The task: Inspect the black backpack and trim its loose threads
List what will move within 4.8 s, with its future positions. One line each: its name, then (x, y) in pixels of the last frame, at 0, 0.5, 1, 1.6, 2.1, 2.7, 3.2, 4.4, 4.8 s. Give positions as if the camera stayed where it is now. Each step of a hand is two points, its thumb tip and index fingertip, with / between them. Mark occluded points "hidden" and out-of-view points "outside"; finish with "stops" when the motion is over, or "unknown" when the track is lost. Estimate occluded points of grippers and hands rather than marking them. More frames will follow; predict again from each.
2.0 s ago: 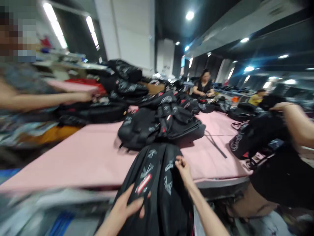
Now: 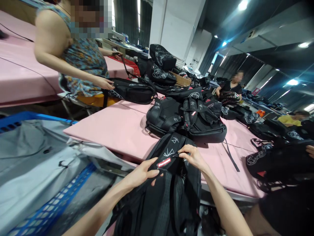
black backpack with white-printed straps: (162, 198) (162, 200) (162, 201) (161, 204) (166, 203) (167, 208) (165, 209) (187, 158) (184, 154)
small black thread snips: (177, 155) (174, 157) (174, 157) (180, 164) (185, 170) (187, 170) (177, 182) hidden (216, 150)
left hand: (162, 172)/(165, 167) (162, 173)/(165, 168) (162, 174)/(166, 169) (165, 175)/(168, 170) (180, 171)/(182, 157) (187, 175)/(187, 157) (170, 174)/(170, 169) (204, 136)/(198, 142) (194, 128)/(190, 136)
right hand: (178, 155)/(176, 155) (176, 156)/(174, 156) (176, 157)/(174, 156) (169, 163)/(168, 161) (187, 171)/(187, 167) (189, 171)/(188, 167) (176, 181)/(174, 182) unknown

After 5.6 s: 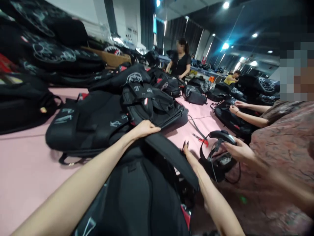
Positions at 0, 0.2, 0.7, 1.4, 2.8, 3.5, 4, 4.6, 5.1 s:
black backpack with white-printed straps: (135, 206) (135, 220) outside outside (135, 233) outside (135, 229) (141, 224) (142, 225)
small black thread snips: (185, 147) (190, 154) (191, 157) (189, 179) (141, 181) (152, 193) (148, 175) (147, 164) (145, 166)
left hand: (161, 130)/(149, 135) (160, 130)/(149, 135) (101, 167)/(97, 152) (35, 190)/(58, 183) (120, 164)/(114, 174) (121, 177)/(124, 180) (123, 180)/(123, 180) (133, 166)/(136, 168) (130, 166)/(131, 168)
right hand: (181, 148)/(174, 153) (182, 154)/(175, 158) (181, 159)/(175, 161) (177, 183)/(174, 174) (143, 173)/(138, 178) (150, 182)/(140, 185) (154, 171)/(140, 172) (147, 159)/(143, 160) (145, 164)/(143, 162)

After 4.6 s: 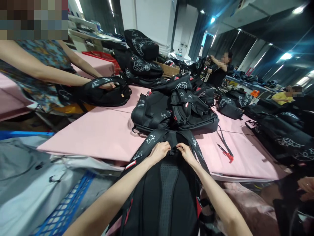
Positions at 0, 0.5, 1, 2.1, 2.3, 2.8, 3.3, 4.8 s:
black backpack with white-printed straps: (167, 190) (167, 190) (167, 190) (168, 166) (167, 171) (163, 205) (164, 200) (164, 196)
small black thread snips: (178, 151) (177, 152) (175, 152) (177, 151) (176, 162) (174, 194) (175, 188) hidden
left hand: (169, 149)/(171, 151) (167, 148)/(167, 149) (167, 149)/(167, 150) (162, 151)/(162, 149) (160, 161)/(159, 163) (156, 170)/(159, 171) (162, 171)/(163, 174) (161, 165)/(162, 170)
right hand: (179, 148)/(176, 148) (178, 151)/(176, 148) (175, 151)/(173, 149) (176, 153)/(176, 150) (179, 162)/(176, 162) (182, 183)/(175, 179) (182, 180)/(174, 176) (172, 170)/(171, 168)

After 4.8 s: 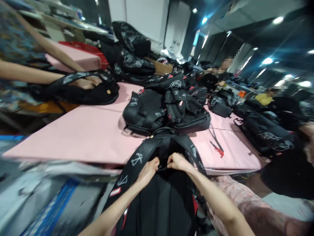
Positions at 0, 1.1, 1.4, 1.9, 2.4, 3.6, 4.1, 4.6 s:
black backpack with white-printed straps: (161, 193) (165, 179) (160, 194) (157, 194) (159, 193) stops
small black thread snips: hidden hidden hidden hidden (178, 160) (178, 180) (180, 167) hidden
left hand: (157, 163)/(157, 168) (157, 159)/(158, 165) (156, 161)/(158, 164) (156, 161)/(157, 164) (156, 171)/(157, 175) (167, 168)/(168, 170) (166, 166)/(166, 169) (164, 165)/(164, 169)
right hand: (168, 168)/(167, 166) (173, 160)/(172, 159) (172, 162)/(170, 162) (168, 162)/(168, 163) (178, 160)/(176, 156) (183, 173)/(178, 176) (178, 169)/(178, 162) (172, 164)/(174, 167)

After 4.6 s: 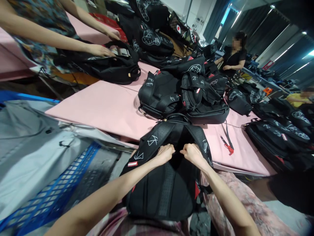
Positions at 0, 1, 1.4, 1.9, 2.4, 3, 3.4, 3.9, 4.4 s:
black backpack with white-printed straps: (167, 174) (167, 173) (168, 172) (167, 175) (168, 168) (166, 168) (166, 167) (169, 169) (169, 163)
small black thread snips: hidden hidden (187, 153) (184, 164) (188, 138) (176, 166) (164, 198) (176, 185) (189, 190)
left hand: (172, 150)/(172, 153) (172, 155)/(171, 158) (167, 148)/(169, 148) (160, 158)/(166, 158) (169, 136)/(171, 132) (134, 162)/(136, 158) (134, 144)/(137, 140) (151, 152)/(154, 149) (149, 156)/(155, 149)
right hand: (180, 151)/(183, 154) (185, 147)/(185, 144) (190, 154)/(186, 154) (191, 167)/(184, 162) (188, 135)/(188, 133) (176, 167)/(177, 164) (158, 203)/(154, 208) (168, 187)/(164, 188) (179, 188)/(175, 188)

